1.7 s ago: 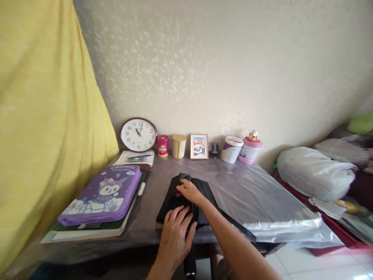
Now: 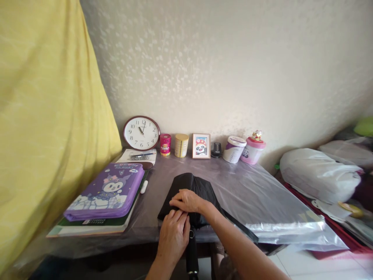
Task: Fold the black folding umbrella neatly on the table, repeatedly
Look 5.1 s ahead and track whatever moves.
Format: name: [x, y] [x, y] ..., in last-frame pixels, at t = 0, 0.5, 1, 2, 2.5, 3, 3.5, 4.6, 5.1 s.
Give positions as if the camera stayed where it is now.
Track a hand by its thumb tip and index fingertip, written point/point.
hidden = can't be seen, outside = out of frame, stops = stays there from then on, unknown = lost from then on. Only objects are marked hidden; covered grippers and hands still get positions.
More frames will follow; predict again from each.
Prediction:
left hand: [187, 217]/[191, 213] [187, 217]/[191, 209] [186, 217]/[191, 210] [186, 216]/[188, 210] [187, 218]/[187, 207] [186, 219]/[189, 214] [183, 218]/[187, 221] [185, 218]/[187, 207] [185, 218]/[187, 208]
right hand: [172, 201]/[172, 206] [195, 186]/[189, 186] [212, 185]/[209, 185] [205, 182]/[204, 184] [196, 177]/[195, 180] [184, 179]/[184, 180] [180, 180]/[180, 178] [208, 183]/[209, 185] [198, 175]/[196, 176]

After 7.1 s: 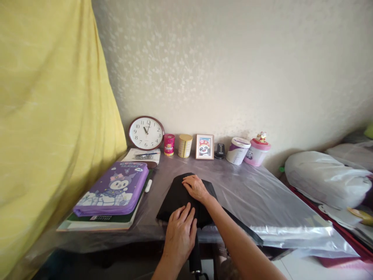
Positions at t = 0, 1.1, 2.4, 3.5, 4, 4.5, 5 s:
left hand: [193, 219]/[196, 209] [193, 220]/[194, 209] [193, 220]/[195, 209] [192, 220]/[194, 210] [192, 220]/[193, 223] [190, 218]/[193, 215] [193, 222]/[199, 213]
right hand: [185, 184]/[181, 183] [200, 186]/[194, 185] [209, 187]/[210, 191] [197, 174]/[197, 180] [184, 179]/[183, 178] [181, 183]/[181, 178] [185, 185]/[183, 186]

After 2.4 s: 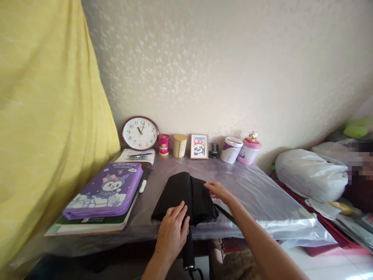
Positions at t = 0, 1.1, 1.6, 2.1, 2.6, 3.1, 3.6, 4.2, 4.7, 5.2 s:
left hand: [187, 217]/[189, 207] [186, 218]/[188, 207] [186, 218]/[187, 220] [184, 216]/[187, 213] [187, 219]/[193, 210] [187, 218]/[190, 206] stops
right hand: [203, 185]/[204, 189] [191, 173]/[191, 178] [178, 178]/[177, 177] [175, 182]/[175, 177] [180, 183]/[177, 185] [186, 179]/[181, 176] [170, 189]/[167, 188] [184, 184]/[179, 188] [196, 187]/[192, 185] [206, 191]/[205, 188]

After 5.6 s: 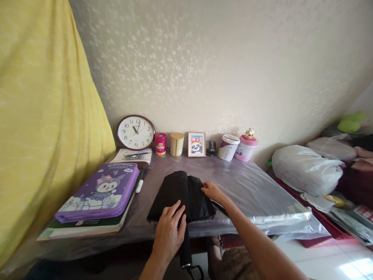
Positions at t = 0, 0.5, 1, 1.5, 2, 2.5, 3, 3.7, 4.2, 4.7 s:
right hand: [203, 189]/[201, 186] [203, 189]/[201, 185] [203, 188]/[202, 186] [203, 187]/[201, 185] [202, 185]/[201, 188] [201, 185]/[202, 191] [202, 185]/[202, 190] [201, 185]/[202, 190] [194, 178]/[193, 182] [179, 181]/[177, 179]

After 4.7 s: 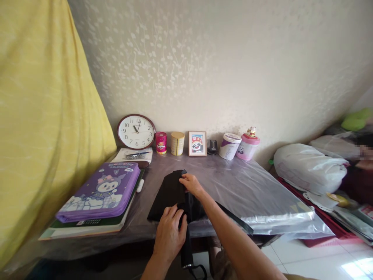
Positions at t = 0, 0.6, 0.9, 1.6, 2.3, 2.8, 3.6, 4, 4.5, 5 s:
left hand: [183, 215]/[185, 212] [182, 215]/[184, 210] [185, 217]/[189, 207] stops
right hand: [180, 180]/[178, 178] [176, 185]/[173, 181] [175, 188]/[171, 184] [179, 179]/[177, 173] [181, 179]/[177, 180] [183, 184]/[179, 186] [187, 185]/[183, 186] [188, 184]/[184, 185] [186, 183]/[182, 184] [185, 183]/[181, 184]

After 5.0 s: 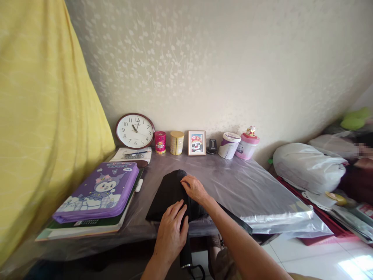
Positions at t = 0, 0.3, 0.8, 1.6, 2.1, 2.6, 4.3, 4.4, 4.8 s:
black folding umbrella: [181, 200] [181, 200] [181, 200] [181, 199] [181, 200] [181, 200] [183, 198] [185, 197] [198, 195]
left hand: [185, 218]/[189, 205] [185, 218]/[188, 205] [185, 218]/[188, 205] [184, 218]/[188, 206] [184, 218]/[188, 206] [185, 218]/[189, 206] [200, 229]/[192, 226] [198, 231]/[189, 224] [208, 230]/[196, 218]
right hand: [184, 182]/[180, 183] [184, 182]/[180, 183] [191, 182]/[187, 183] [202, 186]/[199, 185] [198, 186]/[195, 188] [196, 182]/[193, 181] [184, 180]/[193, 174] [187, 178]/[196, 173] [198, 177]/[207, 172]

